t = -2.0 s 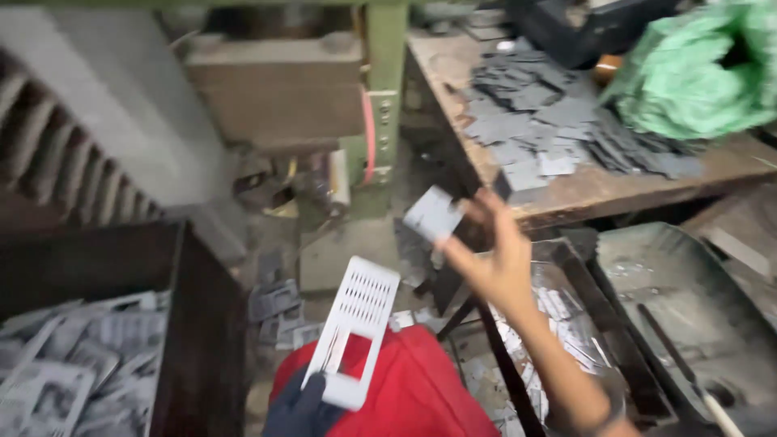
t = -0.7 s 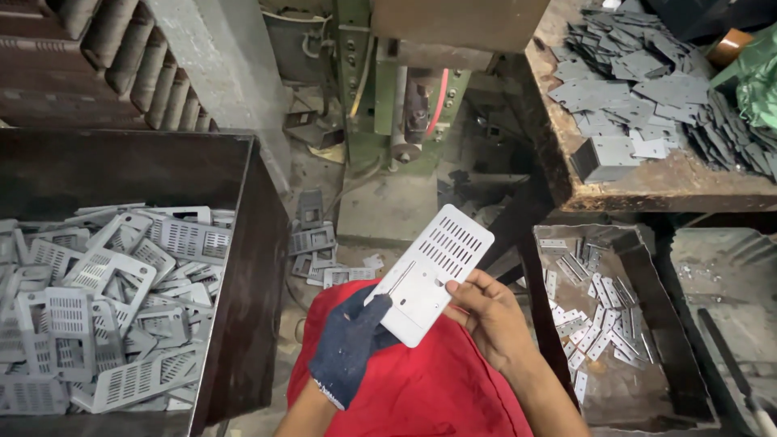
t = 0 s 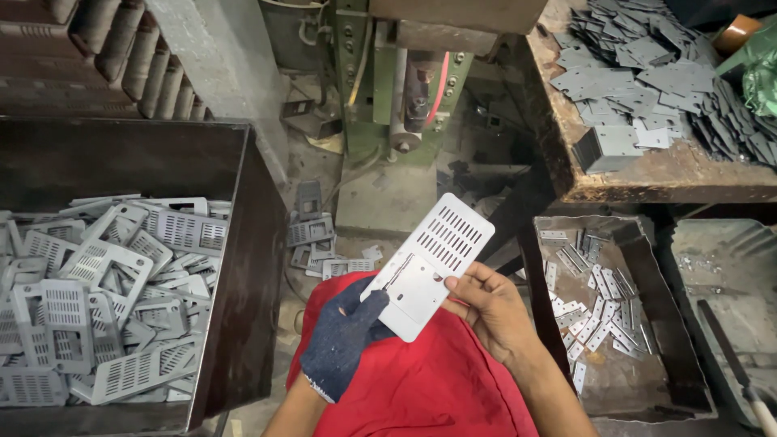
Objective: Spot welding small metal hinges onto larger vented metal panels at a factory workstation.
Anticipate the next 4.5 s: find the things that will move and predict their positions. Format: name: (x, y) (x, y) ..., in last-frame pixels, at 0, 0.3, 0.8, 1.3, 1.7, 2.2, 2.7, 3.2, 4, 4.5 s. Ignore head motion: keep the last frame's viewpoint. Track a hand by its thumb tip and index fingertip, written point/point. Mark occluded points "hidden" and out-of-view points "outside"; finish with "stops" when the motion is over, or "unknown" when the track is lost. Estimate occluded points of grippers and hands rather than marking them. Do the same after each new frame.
vented metal panel: (429, 266) (428, 265) (428, 265) (430, 266) (436, 256) (464, 154) (439, 107) stops
small flat metal cover plate: (418, 285) (417, 285) (417, 286) (418, 286) (424, 278) (447, 178) (425, 118) stops
left hand: (381, 297)/(392, 280) (381, 298)/(391, 281) (381, 296)/(392, 280) (384, 293)/(393, 281) (388, 283)/(395, 266) (405, 181)/(410, 163) (383, 118)/(390, 109) (381, 117)/(389, 109) (380, 115)/(384, 104) (382, 114)/(384, 104)
right hand: (453, 279)/(446, 268) (453, 280)/(446, 268) (453, 278)/(447, 269) (454, 279)/(449, 271) (461, 269)/(455, 257) (495, 170)/(486, 147) (471, 109)/(469, 99) (469, 106)/(462, 95) stops

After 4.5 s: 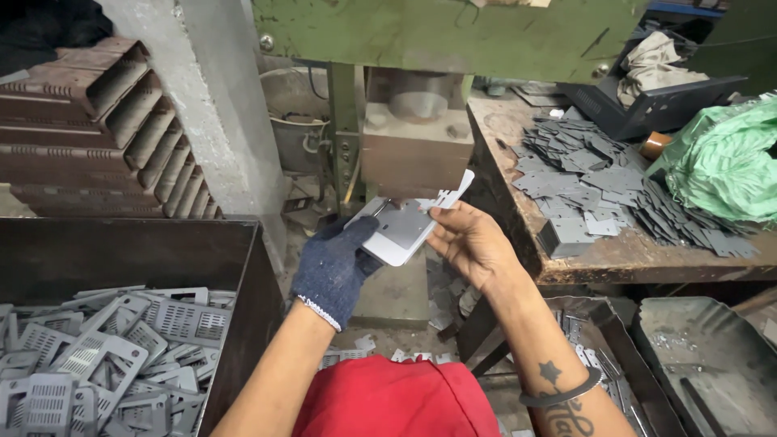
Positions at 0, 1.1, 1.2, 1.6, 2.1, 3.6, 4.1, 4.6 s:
vented metal panel: (413, 215) (424, 210) (426, 210) (432, 208) (434, 210) hidden hidden hidden
small flat metal cover plate: (404, 222) (413, 218) (416, 217) (421, 215) (423, 218) hidden hidden hidden
left hand: (368, 222)/(371, 213) (373, 212)/(378, 203) (370, 214)/(375, 204) (377, 211)/(382, 207) (377, 215)/(382, 217) (219, 358)/(212, 353) (258, 334)/(241, 333) (237, 274)/(219, 268)
right hand: (439, 212)/(434, 204) (450, 207)/(443, 198) (450, 205)/(444, 197) (457, 201)/(453, 194) (457, 204)/(453, 197) unknown

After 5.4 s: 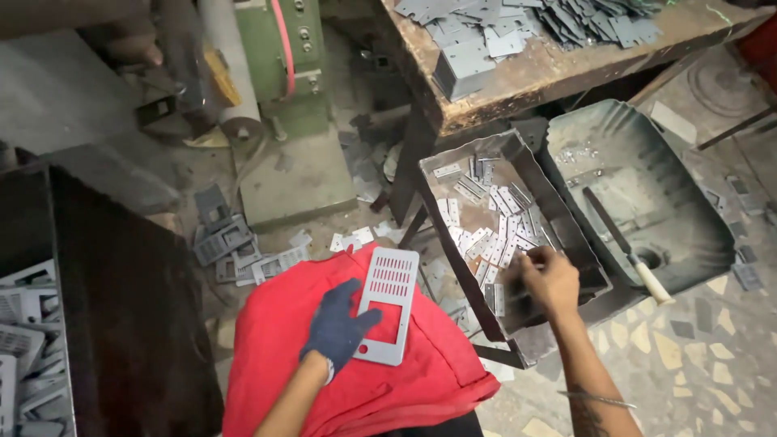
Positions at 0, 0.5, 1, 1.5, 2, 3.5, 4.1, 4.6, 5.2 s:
vented metal panel: (386, 305) (353, 271) (342, 298) (337, 301) (341, 302) (301, 266) (201, 195) (150, 103) (182, 55)
small metal hinge: hidden hidden hidden (386, 300) (360, 330) (336, 283) (258, 219) (197, 123) (214, 73)
left hand: (377, 315)/(364, 285) (351, 298)/(353, 283) (334, 325)/(332, 294) (331, 325)/(331, 300) (333, 333)/(339, 313) (289, 300)/(302, 285) (179, 246)/(187, 208) (149, 168)/(152, 141) (146, 75)/(165, 70)
right hand: (521, 256)/(532, 257) (513, 249)/(519, 248) (517, 249)/(523, 247) (398, 309)/(393, 305) (368, 334)/(364, 323) (380, 296)/(369, 283) (333, 241)/(316, 216) (266, 142)/(262, 138) (277, 90)/(269, 83)

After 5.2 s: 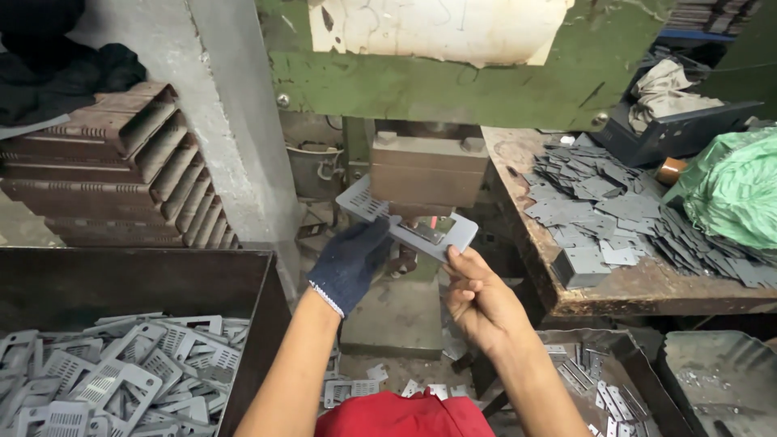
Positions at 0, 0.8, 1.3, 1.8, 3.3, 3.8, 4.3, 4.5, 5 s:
vented metal panel: (404, 220) (404, 229) (414, 238) (412, 236) hidden hidden (419, 399) (433, 375) (425, 377)
small metal hinge: (419, 233) hidden hidden hidden hidden hidden (399, 417) (400, 410) (403, 391)
small flat metal cover plate: hidden hidden hidden hidden (606, 260) (605, 253) (489, 316) (441, 390) (427, 403)
left hand: (377, 226)/(387, 224) (368, 250)/(371, 237) (365, 225)/(372, 222) (362, 221)/(365, 218) unknown
right hand: (459, 253)/(452, 246) (451, 256)/(448, 252) (463, 263)/(463, 264) (462, 268)/(461, 263) (614, 280)/(649, 274) (583, 267)/(622, 260) (498, 347)/(532, 289) (446, 427)/(468, 359) (438, 436)/(465, 359)

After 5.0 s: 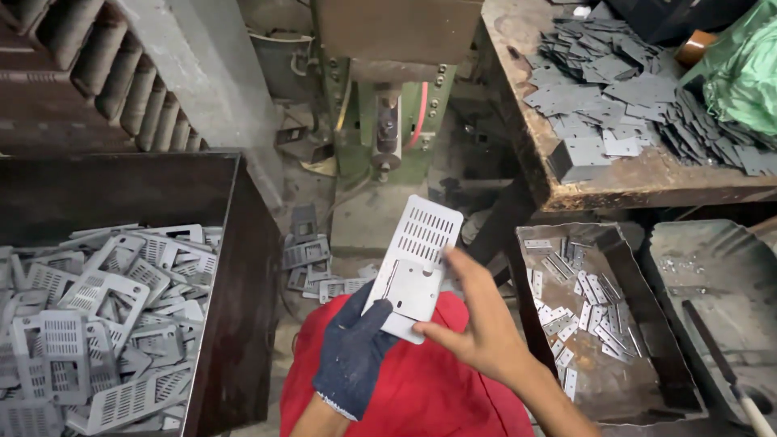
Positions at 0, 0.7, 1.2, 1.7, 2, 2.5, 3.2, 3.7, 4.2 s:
vented metal panel: (412, 267) (422, 275) (422, 275) (429, 226) (426, 166) (408, 136) (413, 132) (416, 132) (424, 130)
small metal hinge: (390, 280) (396, 284) (396, 284) (397, 236) (392, 164) (378, 131) (381, 129) hidden hidden
small flat metal cover plate: (413, 290) (416, 297) (415, 298) (421, 252) (418, 182) (406, 145) (413, 137) (412, 141) (417, 134)
left hand: (384, 307)/(388, 281) (386, 309)/(390, 285) (384, 310)/(390, 286) (385, 263)/(392, 236) (378, 192)/(387, 170) (368, 150)/(375, 140) (367, 166)/(361, 132) (370, 166)/(362, 132) (377, 152)/(368, 119)
right hand: (423, 319)/(453, 248) (454, 287)/(447, 281) (453, 287)/(446, 281) (465, 238)/(457, 231) (464, 168)/(464, 167) (448, 129)/(447, 125) (454, 121)/(448, 119) (453, 120)/(447, 119) (462, 111)/(453, 104)

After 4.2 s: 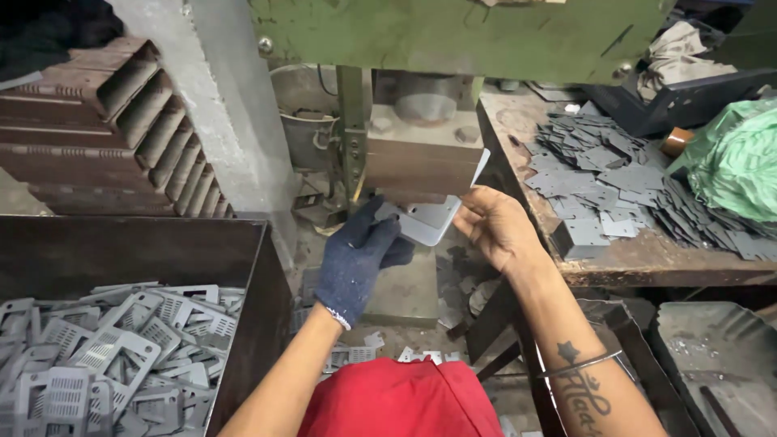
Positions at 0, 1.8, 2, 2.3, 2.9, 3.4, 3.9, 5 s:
vented metal panel: hidden hidden hidden (150, 364) (356, 317) (384, 389) (378, 338) (416, 395)
left hand: (392, 229)/(384, 199) (197, 350)/(191, 339) (192, 342)/(172, 326) (199, 337)/(147, 349) (368, 380)/(375, 338) (374, 380)/(377, 369) (353, 342)/(354, 320) (407, 416)/(415, 402)

